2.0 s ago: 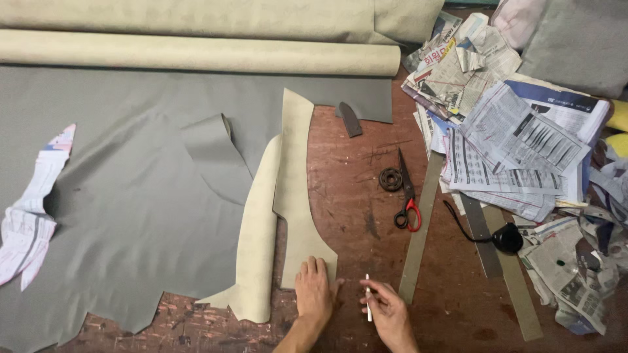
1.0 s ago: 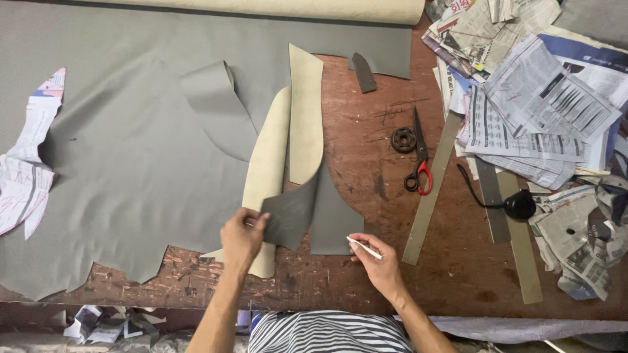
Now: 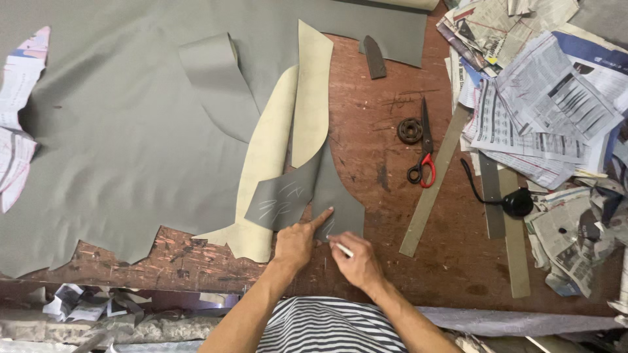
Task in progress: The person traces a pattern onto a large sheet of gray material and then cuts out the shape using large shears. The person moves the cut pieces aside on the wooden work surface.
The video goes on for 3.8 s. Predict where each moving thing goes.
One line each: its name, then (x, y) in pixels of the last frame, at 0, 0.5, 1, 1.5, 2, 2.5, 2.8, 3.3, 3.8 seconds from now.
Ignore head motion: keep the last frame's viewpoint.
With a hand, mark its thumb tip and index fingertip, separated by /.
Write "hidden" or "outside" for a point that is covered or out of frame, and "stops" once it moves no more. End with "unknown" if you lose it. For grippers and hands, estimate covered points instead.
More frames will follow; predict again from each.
white marking pen: (341, 247) (356, 235) (339, 228) (356, 223) (375, 276) (433, 253) (389, 291) outside outside
curved gray and cream cut pieces: (312, 145) (312, 145) (312, 145) (312, 145) (317, 152) (346, 193) (355, 281) outside outside
large gray leather sheet: (123, 127) (123, 127) (123, 127) (123, 127) (123, 127) (123, 127) (123, 127) (192, 161) (166, 153)
left hand: (318, 244)/(329, 205) (320, 244)/(330, 204) (321, 246)/(321, 196) (321, 252)/(320, 200) (353, 164)/(327, 131) (353, 208)/(349, 195) (333, 290)/(358, 284) (275, 193)/(272, 168) (366, 217)/(371, 211)
right hand: (332, 248)/(330, 241) (347, 230)/(348, 227) (329, 225)/(329, 219) (349, 223)/(352, 222) (366, 275)/(366, 272) (405, 254)/(414, 232) (363, 300)/(375, 283) outside outside

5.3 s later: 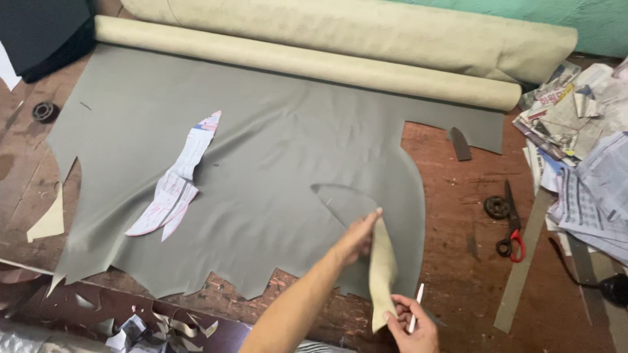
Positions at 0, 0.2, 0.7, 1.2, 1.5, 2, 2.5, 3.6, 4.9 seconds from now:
white marking pen: (416, 308) (433, 304) (425, 308) (425, 309) (428, 308) (434, 298) (436, 298) (496, 184) (446, 147)
round metal bearing weight: (496, 207) (496, 207) (496, 207) (496, 207) (496, 207) (496, 207) (496, 207) (485, 193) (410, 223)
flat dark metal weight: (460, 144) (460, 144) (460, 144) (460, 144) (460, 144) (460, 144) (460, 144) (460, 144) (424, 150)
leaf-shaped gray and cream piece: (378, 257) (401, 244) (391, 228) (395, 226) (395, 226) (394, 221) (394, 221) (390, 214) (390, 214)
left hand: (381, 208)/(381, 222) (391, 194)/(376, 176) (379, 234)/(374, 195) (384, 239)/(382, 193) (376, 245)/(377, 194) (378, 262)/(385, 209) (378, 262)/(385, 208) (394, 306)/(389, 277) (411, 240)/(405, 213)
right hand: (389, 315)/(395, 299) (400, 312)/(412, 290) (391, 309)/(404, 306) (391, 308)/(404, 308) (398, 304)/(408, 306) (397, 296)/(413, 305) (399, 295)/(415, 306) (471, 202)/(481, 181) (414, 164)/(423, 160)

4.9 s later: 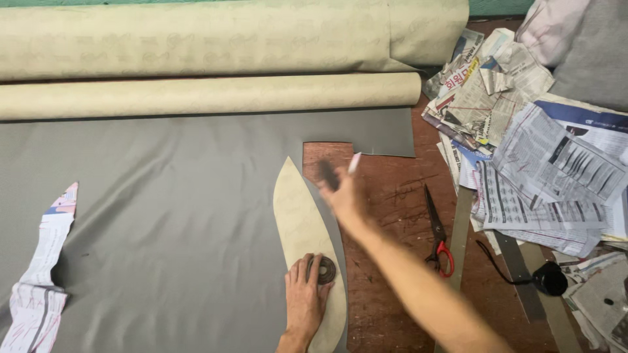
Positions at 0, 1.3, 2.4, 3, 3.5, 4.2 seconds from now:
white marking pen: (353, 165) (401, 180) stops
red and black shears: (438, 237) (428, 256) outside outside outside outside
round metal bearing weight: (323, 271) (326, 307) stops
flat dark metal weight: (328, 176) (295, 209) stops
left hand: (332, 284)/(319, 253) outside/(301, 326) outside outside outside outside/(285, 347)
right hand: (322, 190)/(335, 178) (415, 279)/(439, 255) outside outside outside outside

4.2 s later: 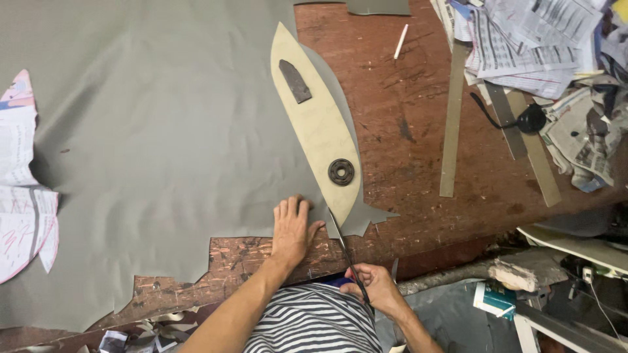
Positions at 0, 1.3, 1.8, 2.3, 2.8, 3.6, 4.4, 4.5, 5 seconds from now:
red and black shears: (349, 258) (335, 220) (324, 194) (310, 168) (305, 156) (290, 124) (288, 115) stops
left hand: (322, 223)/(310, 202) (319, 220)/(309, 214) (316, 219)/(307, 211) (313, 217)/(305, 207) stops
right hand: (340, 288)/(346, 279) (328, 252)/(334, 243) (318, 225)/(324, 218) (304, 200)/(311, 195) (297, 185)/(305, 181) (282, 152)/(290, 151) (277, 144)/(287, 142) (277, 143)/(287, 141) (276, 139)/(286, 137)

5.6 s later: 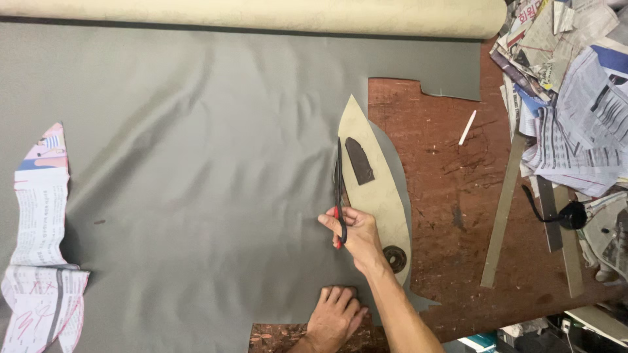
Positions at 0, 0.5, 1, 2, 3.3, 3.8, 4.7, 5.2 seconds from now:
red and black shears: (339, 194) (343, 179) (347, 164) (350, 147) outside outside outside outside
flat dark metal weight: (359, 161) (363, 152) (367, 143) (370, 144) (377, 184) stops
left hand: (363, 312)/(355, 306) (391, 157)/(380, 130) (389, 151)/(383, 136) (408, 162)/(388, 139) (414, 312)/(414, 271) (357, 321)/(395, 304) (360, 327)/(393, 320) (358, 324)/(391, 318)
right hand: (323, 220)/(328, 219) (334, 210)/(333, 205) (322, 196)/(332, 200) (327, 157)/(332, 169) outside outside outside outside

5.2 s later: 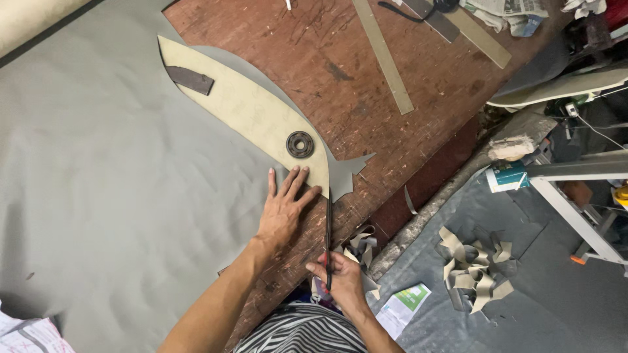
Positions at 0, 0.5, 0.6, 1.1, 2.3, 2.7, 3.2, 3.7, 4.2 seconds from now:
red and black shears: (328, 242) (331, 231) (331, 227) (334, 216) (344, 203) (349, 191) (351, 182) (350, 177) (349, 172)
left hand: (295, 209)/(319, 187) (295, 208)/(316, 185) (296, 207)/(314, 183) (297, 206)/(310, 180) (316, 169)/(312, 130) (317, 172)/(312, 139) (317, 172)/(309, 140) (315, 176)/(290, 134) (314, 177)/(288, 152)
right hand: (309, 266)/(318, 263) (312, 257)/(320, 253) (314, 254)/(322, 250) (319, 245)/(326, 242) (330, 228)/(337, 224) (338, 218)/(345, 212) (344, 212)/(351, 205) (348, 207)/(354, 199) (347, 198)/(352, 190)

